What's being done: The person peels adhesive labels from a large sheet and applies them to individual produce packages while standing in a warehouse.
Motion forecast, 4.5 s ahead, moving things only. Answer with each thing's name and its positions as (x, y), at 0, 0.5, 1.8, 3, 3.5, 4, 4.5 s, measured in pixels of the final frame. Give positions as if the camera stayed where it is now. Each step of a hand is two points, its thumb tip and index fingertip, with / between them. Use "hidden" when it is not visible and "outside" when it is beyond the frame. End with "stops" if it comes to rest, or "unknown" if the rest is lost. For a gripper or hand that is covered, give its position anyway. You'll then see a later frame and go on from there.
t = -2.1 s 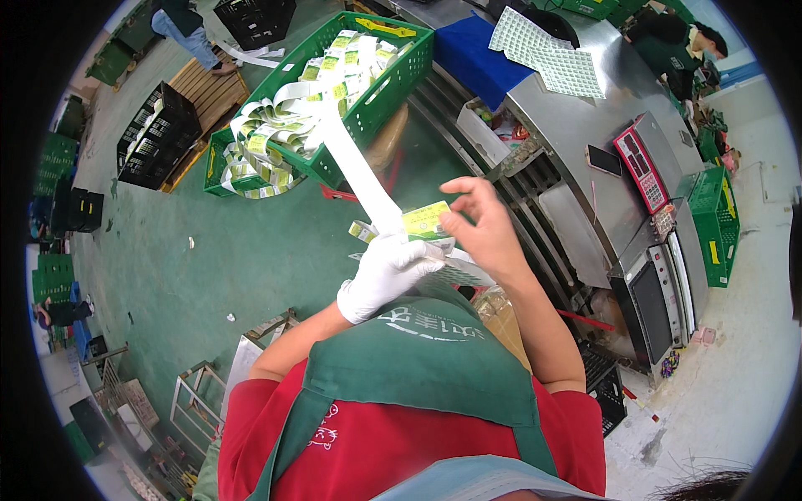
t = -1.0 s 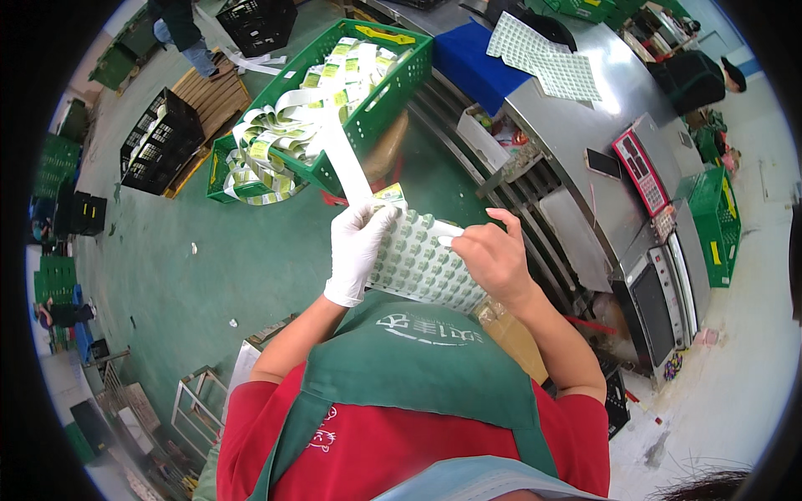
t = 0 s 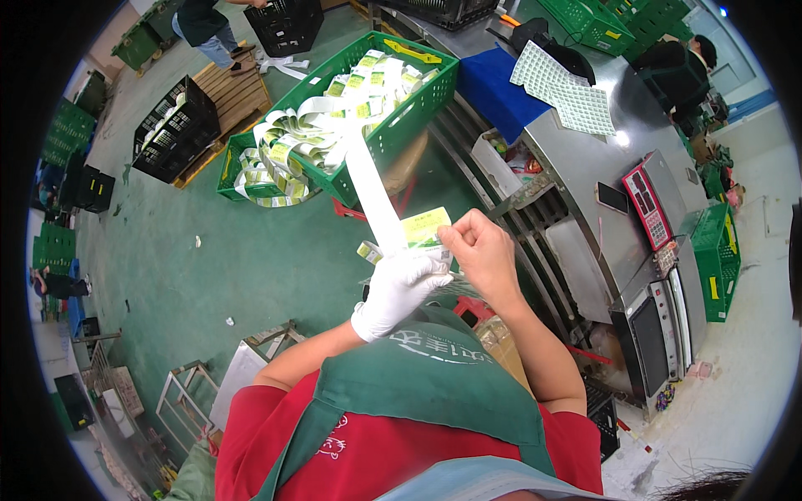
long strip of green and white labels: (407, 232) (443, 228) (414, 246) (376, 243) (446, 242) (415, 246) (420, 246)
sheet of small green stickers: (454, 287) (462, 319) (463, 301) (440, 291) (463, 320) (456, 303) (463, 311)
left hand: (446, 278)/(442, 268) (448, 303)/(445, 293) (451, 293)/(449, 279) (431, 247)/(431, 256) (457, 302)/(456, 297) (446, 279)/(447, 275) (445, 285)/(444, 283)
right hand: (446, 228)/(459, 236) (482, 191)/(472, 189) (451, 242)/(449, 227) (474, 246)/(480, 249) (498, 170)/(495, 178) (464, 242)/(462, 252) (440, 255)/(448, 259)

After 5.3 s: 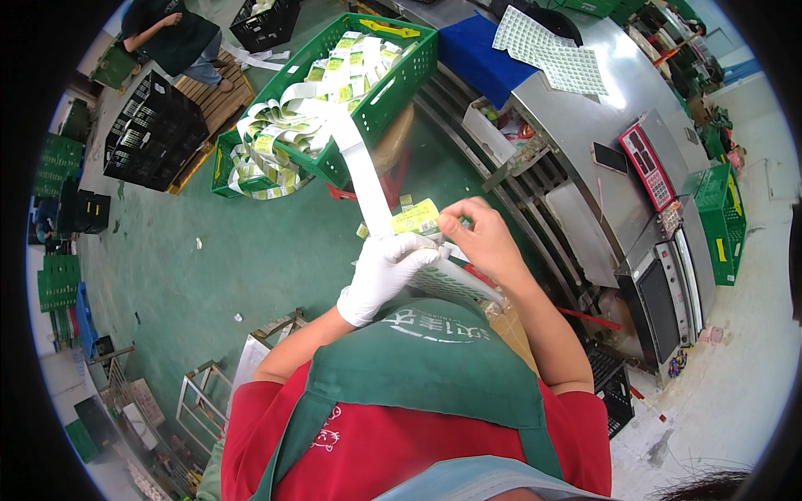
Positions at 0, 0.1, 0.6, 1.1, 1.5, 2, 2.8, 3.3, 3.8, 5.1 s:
long strip of green and white labels: (401, 222) (405, 221) (402, 224) (392, 222) (395, 224) (431, 215) (358, 202) (355, 179) (358, 178) (455, 207)
sheet of small green stickers: (456, 281) (459, 287) (455, 283) (441, 269) (442, 271) (460, 292) (442, 257) (440, 245) (439, 247) (454, 293)
left hand: (435, 256)/(435, 251) (442, 264)/(441, 258) (440, 263)/(440, 255) (423, 248)/(424, 242) (431, 253)/(426, 244) (443, 274)/(442, 266) (396, 219)/(400, 219) (379, 197)/(386, 198) (380, 200)/(384, 200) (443, 270)/(445, 264)
right hand: (437, 225)/(445, 220) (434, 219)/(438, 220) (441, 213)/(444, 192) (443, 233)/(441, 226) (446, 232)/(451, 227) (468, 174)/(476, 157) (512, 195)/(519, 180) (498, 239)/(499, 230) (507, 227)/(514, 224) (498, 122)/(493, 130)

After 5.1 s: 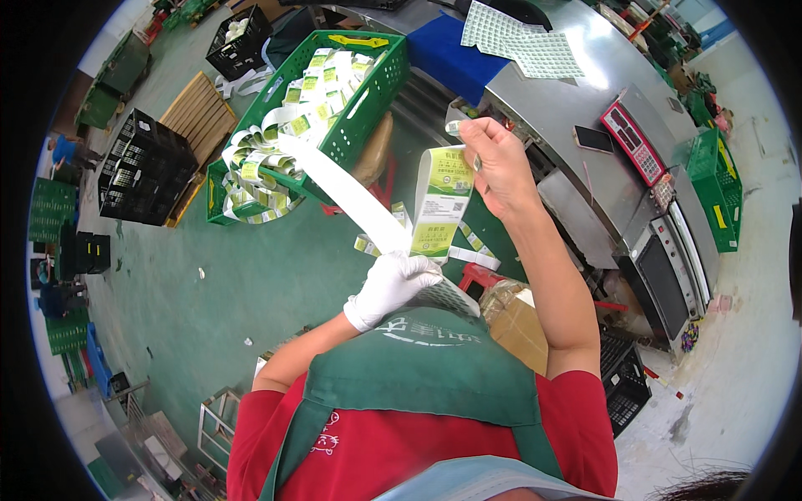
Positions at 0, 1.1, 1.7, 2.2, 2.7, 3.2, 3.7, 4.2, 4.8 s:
long strip of green and white labels: (434, 213) (430, 209) (432, 199) (390, 223) (416, 219) (393, 234) (339, 204) (357, 205) (426, 212)
sheet of small green stickers: (446, 297) (452, 296) (457, 284) (440, 266) (456, 278) (445, 277) (424, 253) (425, 251) (457, 288)
left hand: (432, 276)/(434, 270) (440, 274)/(442, 268) (436, 263)/(438, 258) (429, 252)/(430, 242) (437, 274)/(436, 265) (435, 265)/(435, 253) (383, 217)/(387, 208) (385, 214)/(385, 220) (437, 273)/(436, 264)
right hand: (463, 123)/(460, 132) (451, 168)/(437, 173) (459, 142)/(446, 151) (430, 208)/(431, 193) (428, 188)/(421, 190) (428, 225)/(428, 206) (467, 223)/(477, 215) (458, 225)/(455, 214) (440, 145)/(439, 153)

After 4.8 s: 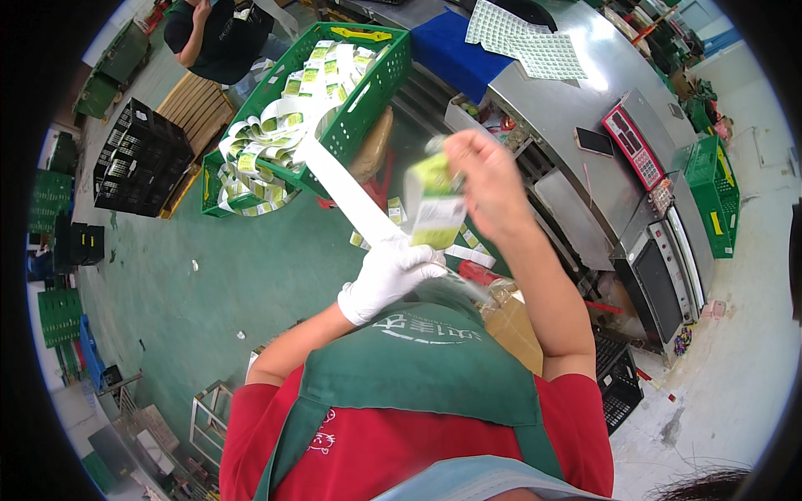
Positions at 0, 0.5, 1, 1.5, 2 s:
long strip of green and white labels: (429, 210) (394, 218) (428, 204) (398, 229) (396, 234)
sheet of small green stickers: (457, 287) (445, 264) (454, 292) (454, 274) (445, 283)
left hand: (437, 272)/(436, 263) (436, 258)/(433, 247) (439, 276)/(436, 267) (439, 269)/(432, 259) (434, 266)/(431, 258)
right hand: (446, 143)/(444, 151) (427, 209)/(434, 215) (472, 163)/(463, 170) (427, 230)/(440, 225) (433, 232)/(432, 205)

